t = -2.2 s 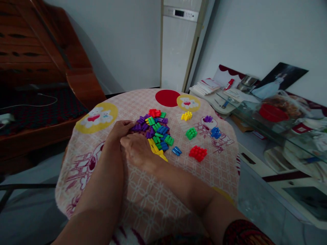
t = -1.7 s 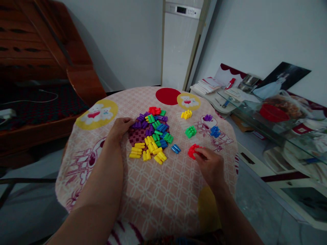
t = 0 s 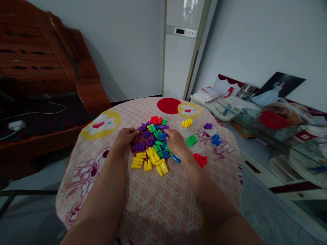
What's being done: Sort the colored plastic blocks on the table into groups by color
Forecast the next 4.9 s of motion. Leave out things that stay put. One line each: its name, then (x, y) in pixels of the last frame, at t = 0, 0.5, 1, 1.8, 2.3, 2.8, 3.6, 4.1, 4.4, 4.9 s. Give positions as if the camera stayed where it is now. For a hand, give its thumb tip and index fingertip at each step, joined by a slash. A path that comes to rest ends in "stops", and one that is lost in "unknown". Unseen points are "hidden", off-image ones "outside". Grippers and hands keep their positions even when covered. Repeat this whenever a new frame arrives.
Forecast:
blue block: (163, 136) (171, 131) (228, 138) (220, 139) hidden hidden hidden hidden hidden hidden
blue block: hidden (169, 141) (169, 141) (169, 141) (190, 141) (217, 141) (228, 150) (224, 147) hidden hidden
right hand: (168, 137)/(164, 131) (174, 134)/(172, 131) (230, 139)/(230, 137) (189, 138)/(188, 139) (171, 141)/(166, 141) (215, 143)/(217, 146) (233, 148)/(231, 149) (228, 144)/(229, 142) (226, 141)/(225, 142) (197, 139)/(195, 140)

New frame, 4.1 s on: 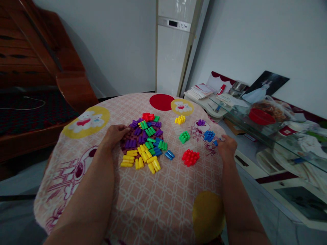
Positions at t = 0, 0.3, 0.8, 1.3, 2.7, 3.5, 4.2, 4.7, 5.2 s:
blue block: (158, 151) (158, 151) (158, 151) (158, 151) (157, 152) (163, 144) (189, 138) (213, 141) hidden
left hand: (132, 130)/(130, 133) (132, 130)/(130, 133) (132, 130)/(131, 132) (132, 130)/(131, 132) (132, 130)/(130, 132) (158, 140)/(160, 138) (156, 140)/(157, 141) (132, 122)/(133, 122) (127, 125)/(128, 124)
right hand: (219, 140)/(221, 138) (217, 137)/(217, 138) (190, 136)/(188, 137) (170, 152)/(167, 149) (159, 153)/(157, 155) (167, 143)/(164, 141) (193, 138)/(193, 137) (219, 143)/(217, 142) (218, 141)/(215, 141)

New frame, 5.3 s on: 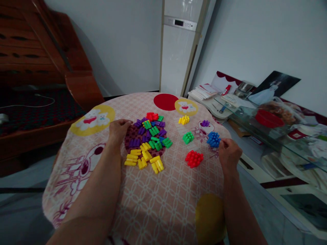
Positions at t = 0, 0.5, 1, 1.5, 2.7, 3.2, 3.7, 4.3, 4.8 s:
blue block: (161, 140) (161, 140) (161, 142) (206, 131) hidden hidden hidden hidden hidden
green block: (158, 146) (158, 146) (154, 144) hidden (198, 128) (187, 131) hidden hidden hidden
green block: (167, 143) (167, 143) (167, 143) (167, 143) (167, 143) (167, 143) (170, 148) (191, 128) (192, 135)
right hand: (221, 142)/(218, 142) (167, 138)/(165, 141) (166, 141)/(165, 140) (208, 128)/(206, 126) (201, 129)/(199, 128) (186, 131)/(185, 132) (173, 148)/(173, 147) (193, 128)/(190, 125) (196, 129)/(194, 131)

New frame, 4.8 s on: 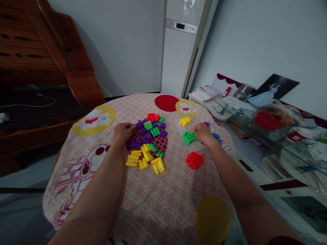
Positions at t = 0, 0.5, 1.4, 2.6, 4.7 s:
green block: (160, 154) (160, 156) (185, 136) hidden hidden
right hand: (197, 130)/(195, 133) (164, 158)/(158, 156) (183, 139)/(185, 140) (158, 152)/(156, 148) (165, 178)/(161, 177)

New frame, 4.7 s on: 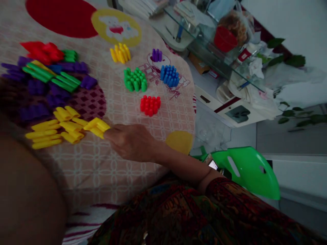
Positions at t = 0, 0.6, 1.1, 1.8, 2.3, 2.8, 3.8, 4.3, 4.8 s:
green block: (66, 82) (66, 82) (66, 82) (64, 84) (80, 89) (137, 63) hidden hidden hidden
green block: (38, 72) (38, 72) (38, 72) (38, 72) (38, 72) (38, 72) (36, 73) (63, 75) hidden
right hand: (110, 141)/(106, 141) (102, 154)/(100, 156) (100, 149)/(107, 153) (64, 86)/(55, 79) (75, 83)/(74, 84) (138, 57)/(135, 58) (28, 73)/(18, 62) (50, 67)/(43, 66) (119, 69)/(120, 71)

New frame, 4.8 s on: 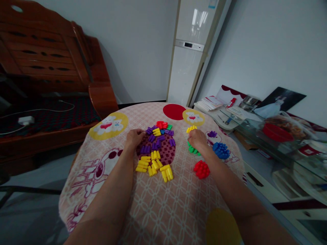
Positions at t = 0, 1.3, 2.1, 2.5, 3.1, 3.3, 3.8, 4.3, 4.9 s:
green block: (170, 127) (176, 133) (203, 142) hidden hidden hidden hidden hidden hidden
yellow block: (167, 174) (167, 174) (167, 174) (167, 174) (175, 167) (192, 147) (197, 133) hidden hidden
yellow block: (157, 132) (157, 132) (157, 132) (157, 132) (157, 132) (157, 132) (157, 132) (157, 132) (165, 128)
right hand: (191, 138)/(190, 139) (177, 134)/(173, 133) (206, 140)/(204, 141) (195, 148)/(191, 146) (177, 165)/(175, 154) (194, 144)/(193, 139) (198, 131)/(197, 133) (185, 123)/(184, 124) (168, 129)/(165, 126)

